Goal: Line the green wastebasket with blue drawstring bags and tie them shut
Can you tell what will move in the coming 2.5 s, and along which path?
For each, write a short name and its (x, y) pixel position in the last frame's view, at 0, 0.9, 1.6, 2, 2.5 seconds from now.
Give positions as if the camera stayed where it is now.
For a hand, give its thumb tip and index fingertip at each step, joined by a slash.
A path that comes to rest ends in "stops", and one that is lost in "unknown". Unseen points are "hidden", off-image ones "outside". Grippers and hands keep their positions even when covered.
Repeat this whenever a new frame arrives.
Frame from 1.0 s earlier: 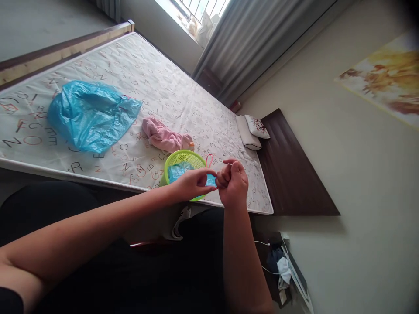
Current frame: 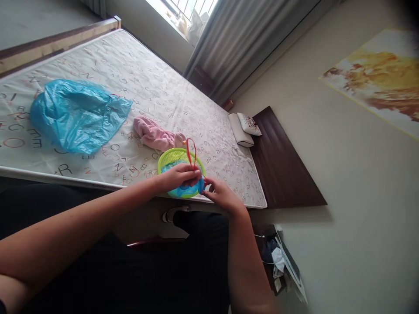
left hand: (204, 173)/(195, 183) (196, 163)/(196, 168) (195, 174)/(194, 180) (196, 185)/(199, 184) (191, 164)/(191, 172)
right hand: (200, 192)/(198, 183) (192, 187)/(188, 188) (200, 167)/(188, 170) (206, 162)/(197, 168) (207, 176)/(210, 165)

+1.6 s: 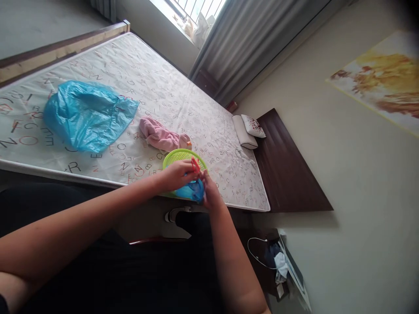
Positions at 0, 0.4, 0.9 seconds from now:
blue drawstring bag: (191, 189) (193, 179) (194, 180)
left hand: (200, 174)/(199, 180) (201, 185)/(204, 185) (196, 165)/(196, 172)
right hand: (205, 167)/(193, 170) (211, 163)/(202, 168) (212, 177)/(215, 166)

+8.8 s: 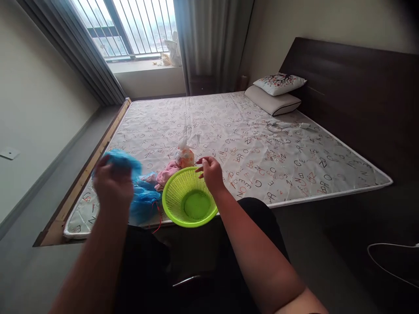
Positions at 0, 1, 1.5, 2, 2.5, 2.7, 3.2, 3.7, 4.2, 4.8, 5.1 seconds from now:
blue drawstring bag: (122, 166) (187, 168) (186, 176) (184, 185) (198, 199) (193, 195) (189, 182) (189, 195) (186, 184) (192, 189) (195, 193)
left hand: (121, 164)/(120, 156) (175, 174)/(173, 167) unknown
right hand: (201, 158)/(197, 163) (179, 204)/(173, 195) (203, 162)/(203, 168) (206, 160)/(206, 160) (188, 174)/(186, 174) (200, 160)/(200, 162) (234, 151)/(238, 148) (201, 170)/(205, 170) (241, 144)/(234, 148) (237, 145)/(228, 146) (218, 159)/(207, 157)

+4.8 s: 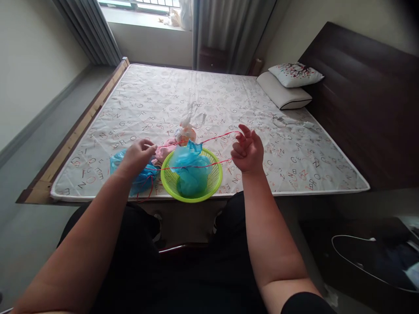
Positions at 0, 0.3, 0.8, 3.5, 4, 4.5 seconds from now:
blue drawstring bag: (191, 167) (193, 172) (196, 174) (191, 185) (195, 178) (196, 175)
left hand: (159, 149)/(156, 146) (185, 167)/(183, 156) (193, 164)/(189, 169) (159, 183)/(156, 181) (166, 165)/(164, 157) (173, 155)/(174, 157)
right hand: (250, 126)/(239, 126) (229, 137)/(217, 133) (207, 151)/(203, 145) (223, 174)/(226, 171) (222, 164)/(216, 158) (225, 145)/(215, 157)

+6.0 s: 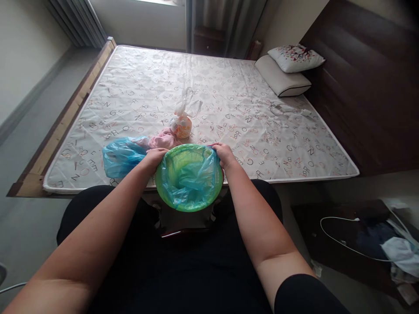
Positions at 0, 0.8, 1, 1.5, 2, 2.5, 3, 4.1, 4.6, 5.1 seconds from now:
blue drawstring bag: (190, 177) (188, 172) (185, 175) (198, 176) (195, 175) (193, 178) (192, 174) (197, 172) (187, 163) (182, 161)
green wastebasket: (190, 178) (188, 173) (188, 172) (195, 178) (192, 177) (191, 174) (189, 172) (194, 174) (185, 164) (182, 161)
small clear bag of orange scraps: (181, 126) (181, 126) (181, 126) (181, 126) (181, 126) (181, 126) (178, 126) hidden (180, 165) (180, 165)
left hand: (174, 152)/(172, 153) (166, 149)/(164, 145) (169, 149)/(167, 140) (172, 166)/(181, 153) (171, 165)/(180, 152) (171, 161)/(178, 149) (173, 158)/(176, 148) (175, 158)/(180, 153) (165, 147)/(166, 148) (161, 162)/(157, 163)
right hand: (210, 150)/(208, 147) (220, 149)/(213, 146) (192, 165)/(186, 164) (182, 180)/(182, 179) unknown

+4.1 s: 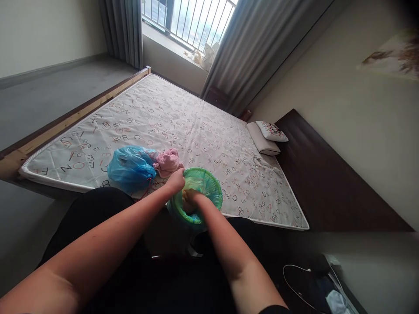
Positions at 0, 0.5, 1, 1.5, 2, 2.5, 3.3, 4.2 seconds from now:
blue drawstring bag: (199, 195) (192, 185) (188, 182) (188, 173) (189, 172) (203, 169) (205, 165) (206, 164)
green wastebasket: (197, 196) (192, 185) (191, 183) (195, 174) stops
small clear bag of orange scraps: hidden (192, 185) (192, 185) (192, 185) (194, 181) (208, 174) (210, 169) (213, 166)
left hand: (183, 178)/(188, 175) (178, 166)/(178, 167) (170, 177)/(166, 178) (173, 165)/(170, 165) (192, 174)/(190, 171) (181, 148)/(181, 150) (164, 116)/(175, 122) (166, 114)/(174, 116)

